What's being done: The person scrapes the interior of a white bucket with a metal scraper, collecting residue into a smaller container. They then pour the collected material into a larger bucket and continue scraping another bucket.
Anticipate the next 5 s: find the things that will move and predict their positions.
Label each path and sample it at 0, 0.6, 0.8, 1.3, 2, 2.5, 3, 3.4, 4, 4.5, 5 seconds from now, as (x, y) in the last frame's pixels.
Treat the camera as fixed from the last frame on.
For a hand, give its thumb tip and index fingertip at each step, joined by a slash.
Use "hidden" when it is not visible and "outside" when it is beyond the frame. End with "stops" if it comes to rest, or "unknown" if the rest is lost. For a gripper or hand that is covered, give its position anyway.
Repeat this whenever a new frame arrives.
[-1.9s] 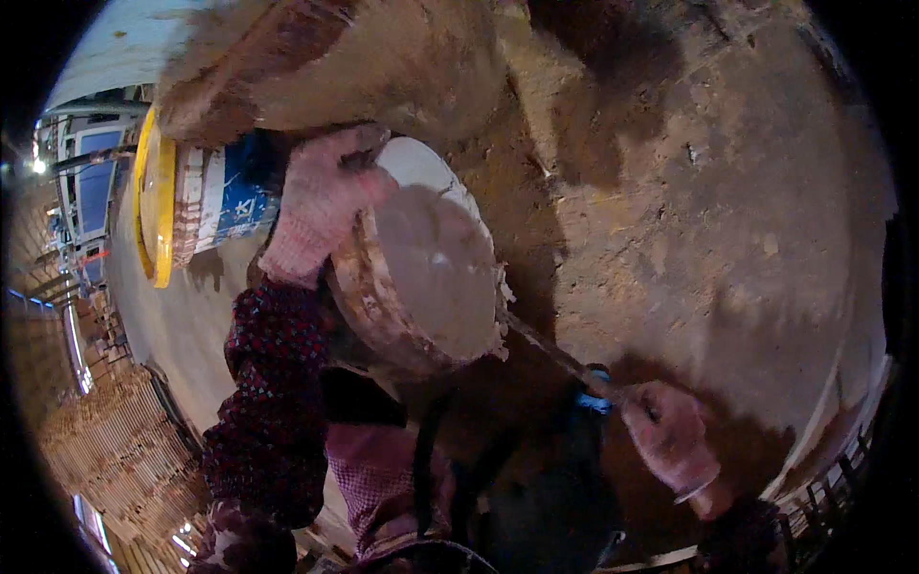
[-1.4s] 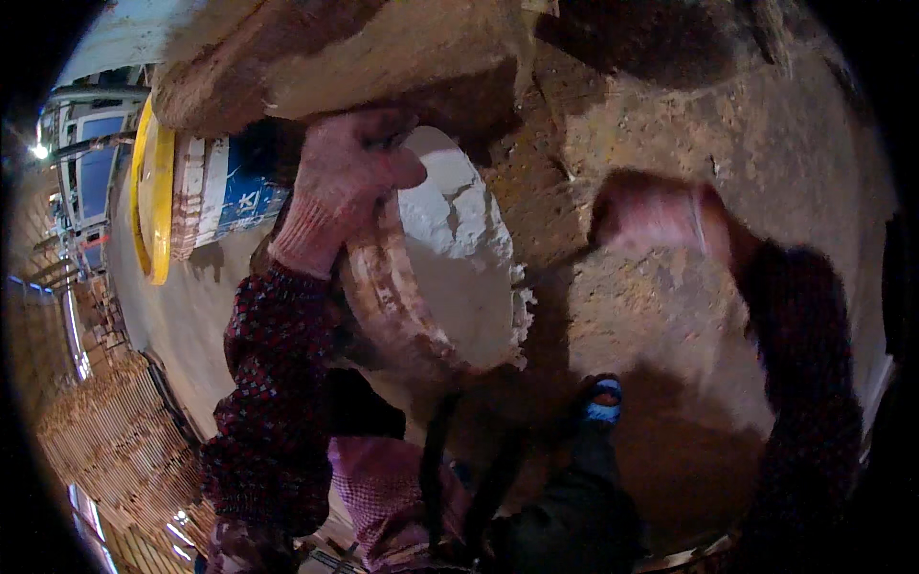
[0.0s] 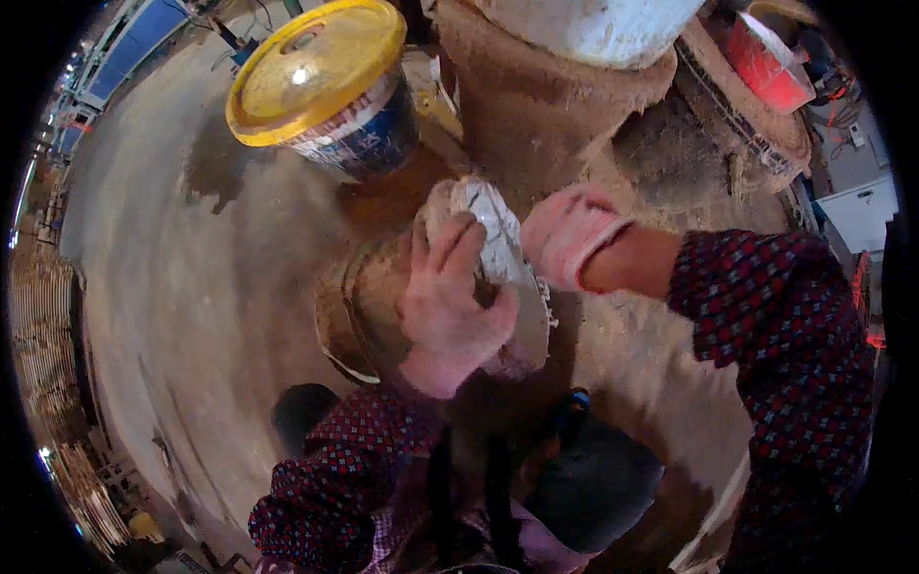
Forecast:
small crusted white bucket: (438, 287) (454, 240) (439, 218) (390, 276) (390, 276) (417, 274) (429, 268) (434, 282) (413, 298) (425, 296) (462, 253)
long metal scraper: hidden hidden hidden hidden hidden (638, 336) (590, 338) (627, 366) (573, 365) (561, 391) (561, 303)
left hand: (495, 280)/(477, 226) (441, 275)/(432, 230) (445, 278)/(437, 241) (420, 344)/(409, 314) (456, 400)/(442, 388) (344, 307)/(330, 290) (329, 287)/(322, 289) (342, 313)/(332, 303) (334, 307)/(317, 299) (387, 232)/(390, 207) (380, 239)/(374, 231)
right hand: (574, 262)/(568, 246) (539, 216)/(542, 212) (546, 232)/(553, 227) (481, 337)/(488, 330) (592, 441)/(606, 433) (692, 357)/(701, 356) (669, 345)/(670, 344) (706, 414)/(708, 403) (637, 469)/(636, 432) (608, 511)/(610, 467) (601, 407)/(602, 384)

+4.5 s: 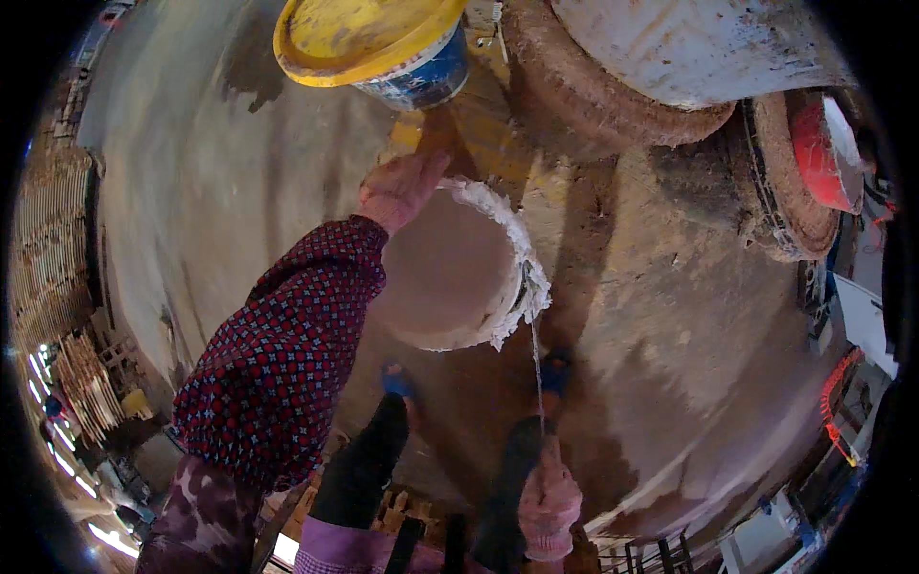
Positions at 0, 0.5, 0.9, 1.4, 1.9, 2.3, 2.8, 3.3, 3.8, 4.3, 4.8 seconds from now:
small crusted white bucket: (451, 267) (492, 244) (481, 247) (491, 249) (521, 290) (587, 269) (622, 265) (607, 251) (606, 229) (605, 243) (625, 281)
long metal scraper: (537, 366) (563, 293) (560, 243) (592, 289) (595, 368) (604, 362) (626, 351) (616, 342) (594, 329) (557, 351) (579, 346)
left hand: (430, 180)/(437, 155) (422, 187)/(418, 175) (430, 187)/(415, 173) (462, 309)/(445, 301) (421, 279)/(401, 270) (512, 211)/(481, 212) (543, 216)/(504, 194) (533, 231)/(500, 201) (527, 201)/(501, 184) (520, 184)/(502, 174) (542, 177)/(531, 163)
right hand: (538, 473)/(551, 440) (562, 391)/(570, 372) (573, 354)/(577, 336) (624, 407)/(627, 380) (630, 441)/(617, 426) (626, 433)/(614, 426) (650, 396)/(650, 402) (631, 391)/(627, 391) (612, 403)/(606, 395) (564, 414)/(564, 406) (587, 417)/(587, 408)

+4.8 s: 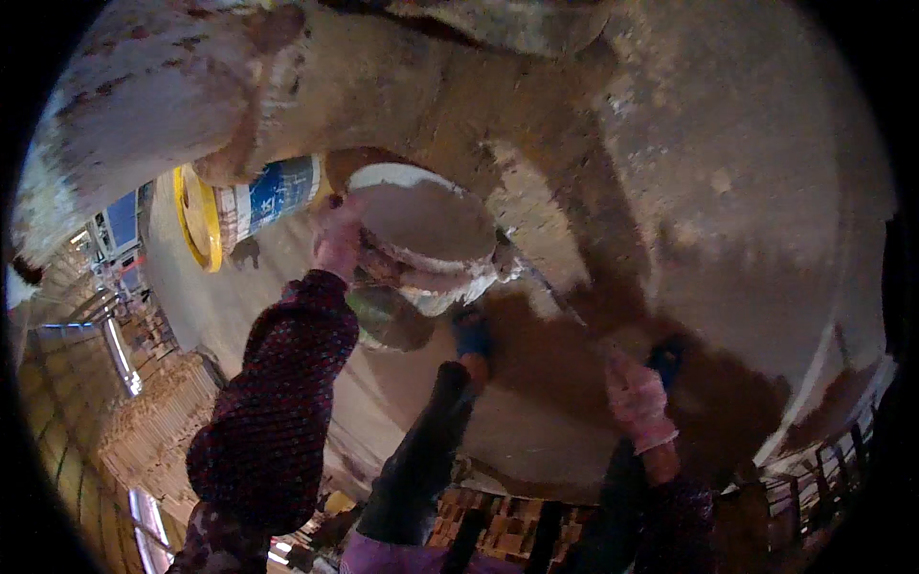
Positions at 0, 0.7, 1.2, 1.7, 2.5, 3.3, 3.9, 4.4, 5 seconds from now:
small crusted white bucket: (419, 244) (316, 199) (379, 210) (406, 230) (424, 239) (452, 283) (424, 259) (439, 251) (447, 280)
long metal scraper: (554, 296) (535, 317) (505, 311) (511, 329) (524, 352) (544, 382) (526, 372) (525, 379) (529, 387)
left hand: (347, 204)/(350, 194) (377, 201)/(367, 201) (384, 208)/(368, 208) (361, 194)/(364, 187) (412, 226)/(404, 216) (397, 229)/(382, 206) (420, 234)/(387, 208) (418, 225)/(400, 205) (400, 235)/(384, 208)
right hand: (611, 374)/(608, 361) (581, 378)/(586, 365) (510, 394)/(518, 372) (525, 407)/(534, 386) (521, 412)/(530, 394) (579, 451)/(582, 439) (536, 451)/(547, 431) (534, 445)/(539, 434) (549, 437)/(559, 420)

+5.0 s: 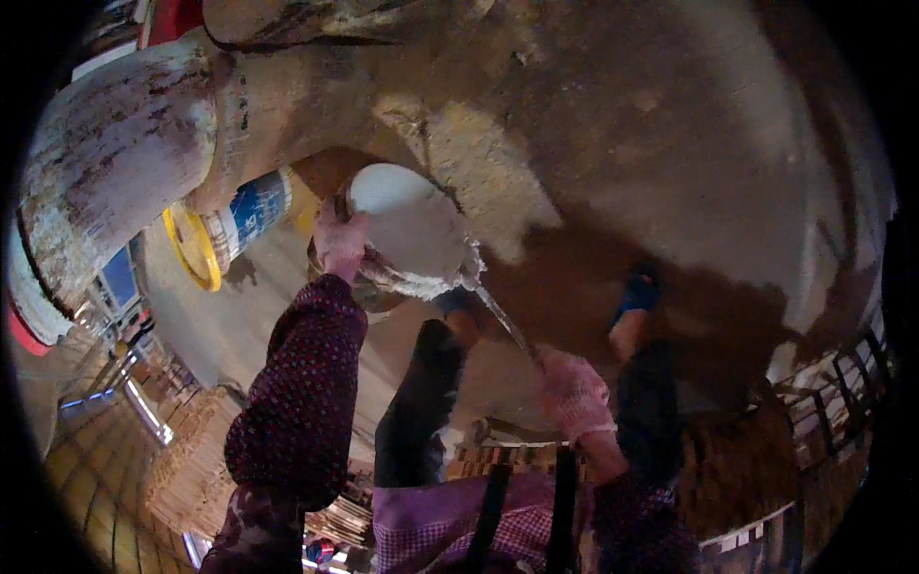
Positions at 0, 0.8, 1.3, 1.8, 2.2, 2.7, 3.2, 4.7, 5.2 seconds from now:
small crusted white bucket: (402, 235) (366, 225) (362, 224) (365, 222) (357, 243) (284, 249) stops
long metal scraper: (507, 323) (450, 274) (475, 247) (465, 255) (451, 267) hidden hidden hidden hidden
left hand: (364, 212)/(348, 193) (314, 200)/(303, 186) (299, 196)/(288, 181) (300, 224)/(279, 212) (311, 265)/(287, 253) (308, 315)/(311, 297) unknown
right hand: (535, 366)/(544, 350) (478, 280)/(486, 286) (492, 231)/(501, 239) (490, 263)/(508, 269) (473, 284)/(489, 285) (359, 310)/(372, 296) (204, 43)/(225, 18) unknown

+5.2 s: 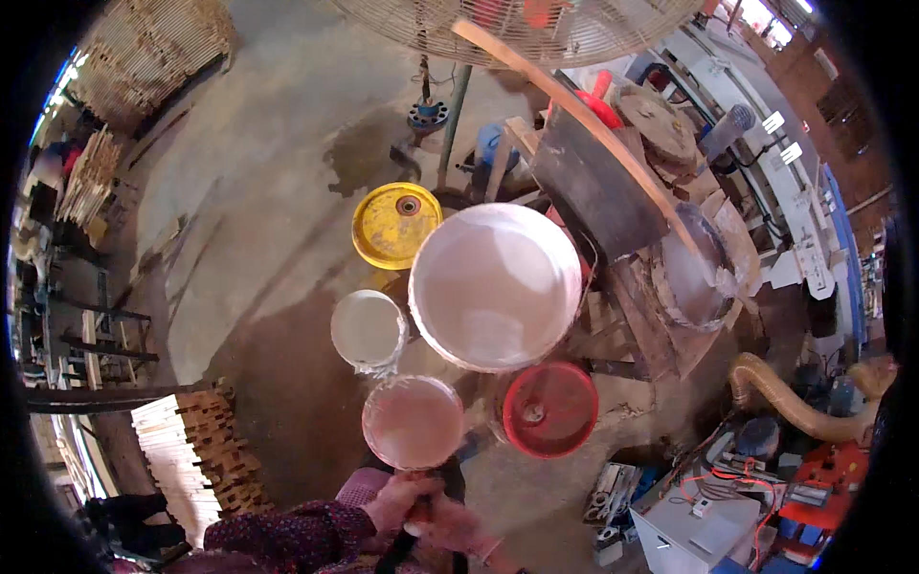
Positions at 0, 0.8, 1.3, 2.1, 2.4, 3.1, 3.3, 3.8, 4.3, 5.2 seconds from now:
red ladle with handle: (414, 422) (372, 360) (382, 363) (347, 358) (341, 363) (329, 359) (332, 356) (346, 346) stops
large white bucket: (495, 287) (509, 298) (494, 300) (423, 319) (408, 322) (381, 326) stops
left hand: (439, 489)/(439, 485) (403, 419)/(395, 408) (411, 423)/(398, 409) (359, 414)/(360, 400) (351, 416)/(356, 405) (335, 409)/(342, 399) (338, 408)/(345, 398) (352, 394)/(356, 387) stops
right hand: (416, 519)/(423, 504) (566, 220)/(565, 246) (550, 216)/(551, 244) (461, 237)/(499, 249) (443, 239)/(490, 253) (407, 243)/(456, 251) (410, 243)/(453, 247) (410, 247)/(456, 253) (409, 241)/(452, 248) (418, 244)/(459, 247)

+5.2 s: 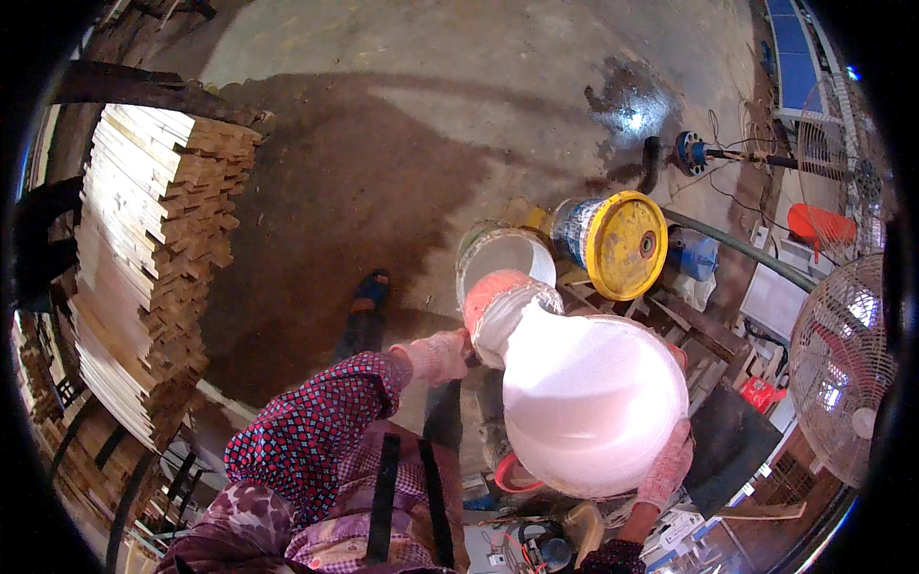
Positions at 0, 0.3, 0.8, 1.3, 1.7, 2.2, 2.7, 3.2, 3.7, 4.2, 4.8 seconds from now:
red ladle with handle: (508, 317) (510, 317) (509, 319) (521, 328) (538, 341) (541, 345) stops
large white bucket: (596, 406) (597, 405) (598, 407) (607, 416) (618, 424) stops
left hand: (466, 366)/(464, 349) (461, 367)/(465, 347) (461, 371)/(463, 354) (470, 378)/(478, 359) (492, 390)/(490, 368) (491, 396)/(483, 377) (487, 395)/(485, 374) (490, 396)/(489, 375) (488, 396)/(483, 373) (489, 399)/(484, 378) (489, 400)/(487, 380)
right hand: (688, 422)/(679, 422) (689, 421)/(678, 421) (689, 424)/(679, 425) (696, 433)/(682, 431) (702, 438)/(684, 435) stops

